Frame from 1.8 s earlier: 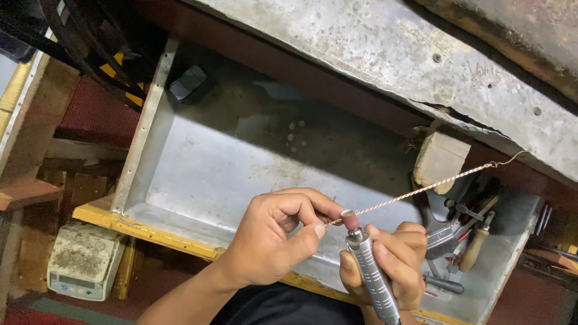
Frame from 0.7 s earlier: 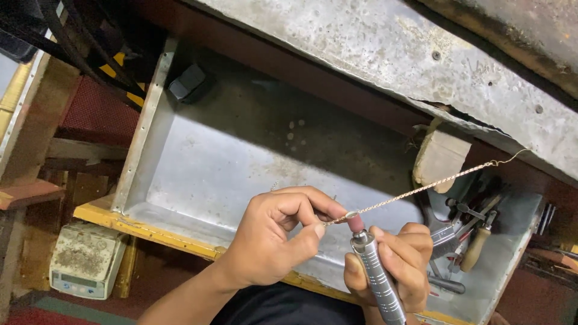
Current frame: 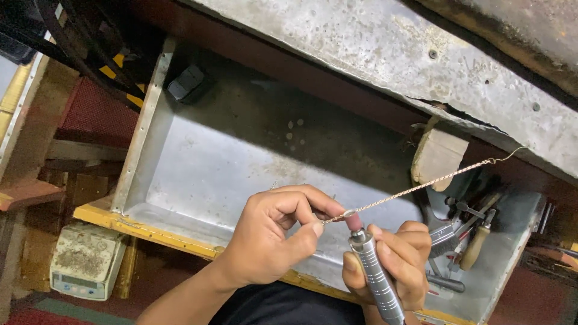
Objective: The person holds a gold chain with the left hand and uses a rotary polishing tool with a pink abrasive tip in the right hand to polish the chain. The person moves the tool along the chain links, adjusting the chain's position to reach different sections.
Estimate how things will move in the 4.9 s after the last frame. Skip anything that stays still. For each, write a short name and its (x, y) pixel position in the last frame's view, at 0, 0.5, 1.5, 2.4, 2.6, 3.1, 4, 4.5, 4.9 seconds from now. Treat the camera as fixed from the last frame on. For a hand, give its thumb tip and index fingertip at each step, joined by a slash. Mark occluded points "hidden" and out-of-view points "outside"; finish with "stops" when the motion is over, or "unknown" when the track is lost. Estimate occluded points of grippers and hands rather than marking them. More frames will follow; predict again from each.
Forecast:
silver rotary tool with pink tip: (376, 274) (373, 271) (382, 274) (376, 271) (390, 264) (390, 258) (366, 265) (367, 264) (347, 272)
left hand: (323, 224)/(316, 242) (324, 223)/(314, 241) (322, 224)/(316, 240) (321, 223)/(313, 239) (320, 222)/(311, 240) (316, 220)/(308, 238) (309, 219)/(303, 234) (308, 218)/(301, 235) (310, 218)/(298, 238)
right hand: (349, 258)/(382, 250) (346, 257)/(377, 248) (358, 260)/(390, 252) (349, 254)/(380, 247) (366, 243)/(398, 241) (367, 236)/(397, 234) (342, 246)/(370, 240) (339, 246)/(370, 241) (322, 255)/(351, 246)

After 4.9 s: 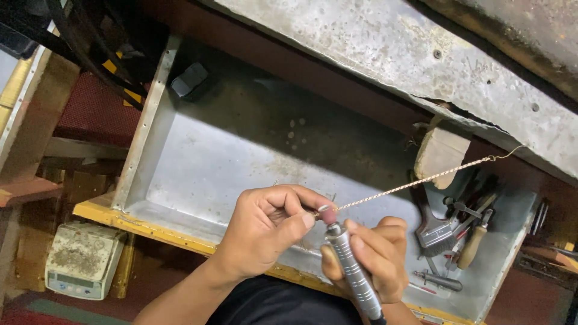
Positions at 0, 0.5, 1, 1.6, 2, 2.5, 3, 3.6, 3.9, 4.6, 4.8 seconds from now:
silver rotary tool with pink tip: (351, 269) (353, 267) (352, 264) (360, 256) (357, 253) (340, 261) (351, 263) (348, 264) (344, 266) (337, 267) (342, 266)
left hand: (315, 215)/(303, 234) (313, 215)/(306, 234) (308, 215)/(301, 232) (304, 210)/(296, 227) (302, 206)/(297, 222) (301, 210)/(291, 229) (302, 213)/(297, 227) (302, 214)/(293, 232) (303, 214)/(294, 233) (296, 214)/(284, 234) (294, 215)/(283, 233)
right hand: (326, 252)/(355, 242) (326, 249)/(354, 241) (328, 247)/(355, 239) (338, 236)/(365, 232) (335, 233)/(362, 228) (315, 247)/(343, 239) (327, 247)/(360, 243) (324, 248)/(353, 242) (319, 250)/(349, 245) stops

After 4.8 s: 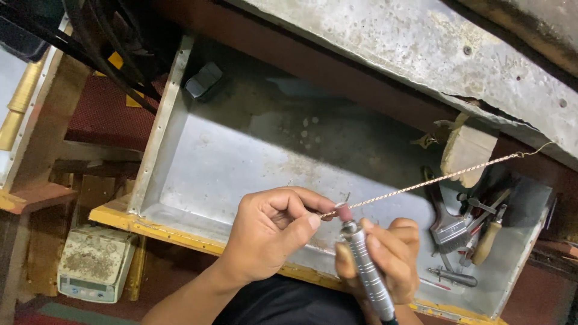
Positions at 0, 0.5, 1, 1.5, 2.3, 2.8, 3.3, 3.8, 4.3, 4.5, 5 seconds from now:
silver rotary tool with pink tip: (367, 267) (364, 269) (365, 274) (366, 274) (374, 277) (371, 279) (369, 280) (367, 278) (380, 272) (367, 277) (379, 273)
right hand: (338, 252)/(370, 245) (338, 254)/(369, 247) (337, 257)/(368, 252) (337, 257)/(369, 250) (347, 261)/(380, 257) (342, 267)/(374, 257) (340, 265)/(370, 258) (339, 265)/(369, 257) (352, 257)/(387, 252) (338, 262)/(371, 255) (351, 261)/(387, 252)

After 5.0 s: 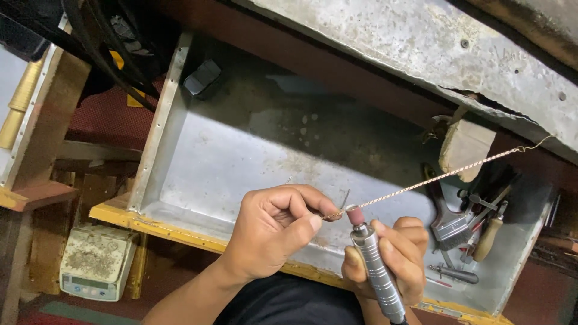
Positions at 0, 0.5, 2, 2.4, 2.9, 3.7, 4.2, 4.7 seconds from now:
silver rotary tool with pink tip: (377, 268) (368, 268) (405, 274) (387, 274) (387, 265) (378, 263) (365, 261) (359, 262)
left hand: (320, 218)/(311, 234) (320, 219)/(309, 235) (325, 229)/(309, 247) (324, 227)/(313, 246) (321, 222)/(313, 241) (317, 218)/(310, 233) (309, 211)/(303, 227) (310, 211)/(302, 226)
right hand: (350, 256)/(386, 248) (341, 255)/(373, 247) (389, 265)/(415, 255) (362, 261)/(395, 253) (360, 247)/(393, 240) (350, 238)/(380, 238) (338, 240)/(367, 234) (334, 236)/(359, 234)

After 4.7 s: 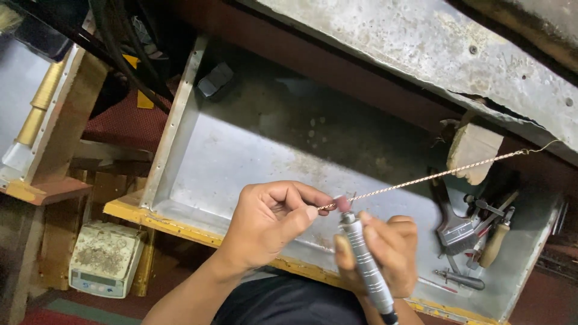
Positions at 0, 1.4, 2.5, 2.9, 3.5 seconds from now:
silver rotary tool with pink tip: (367, 261) (365, 263) (356, 265) (350, 266) (361, 265)
right hand: (342, 236)/(367, 233) (338, 242)/(367, 239) (326, 244)/(358, 240) (323, 246)/(353, 243) (334, 245)/(362, 240)

